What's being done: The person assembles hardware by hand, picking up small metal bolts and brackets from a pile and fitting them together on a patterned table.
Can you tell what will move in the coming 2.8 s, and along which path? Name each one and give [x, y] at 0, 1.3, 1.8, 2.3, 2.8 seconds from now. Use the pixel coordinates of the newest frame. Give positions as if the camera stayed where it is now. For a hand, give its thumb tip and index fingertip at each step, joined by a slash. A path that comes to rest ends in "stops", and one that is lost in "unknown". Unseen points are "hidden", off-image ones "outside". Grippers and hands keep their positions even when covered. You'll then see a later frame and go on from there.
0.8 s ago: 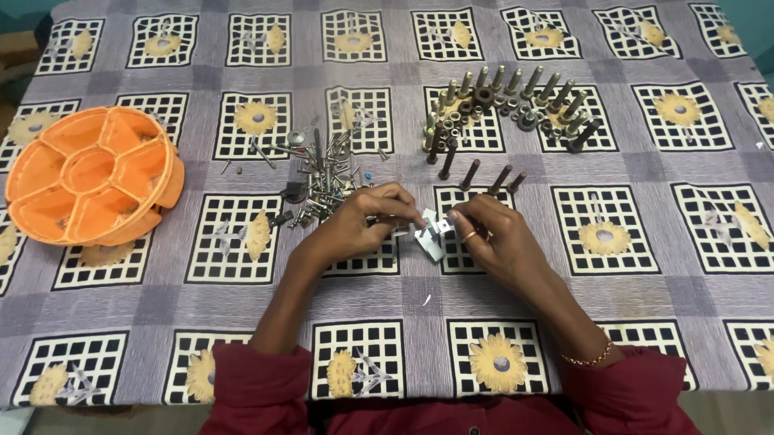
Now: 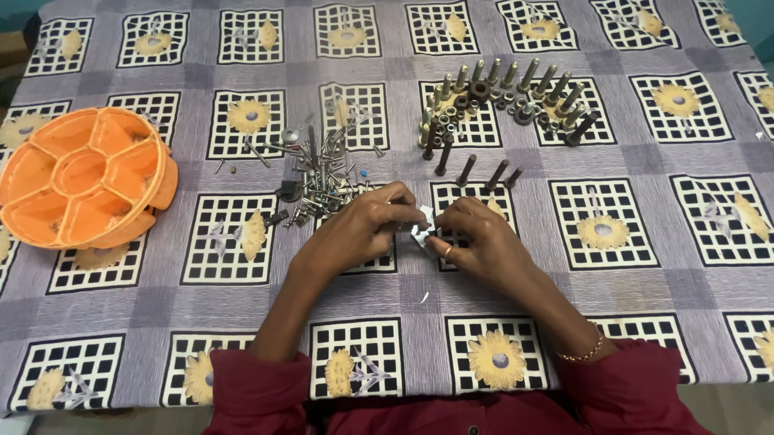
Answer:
left hand: [391, 229]/[424, 223] [388, 227]/[407, 226] [419, 237]/[416, 219] [415, 238]/[422, 225] [414, 238]/[416, 226]
right hand: [433, 245]/[438, 230] [438, 237]/[441, 224] [435, 241]/[435, 226] [433, 241]/[433, 226] [433, 253]/[439, 248]

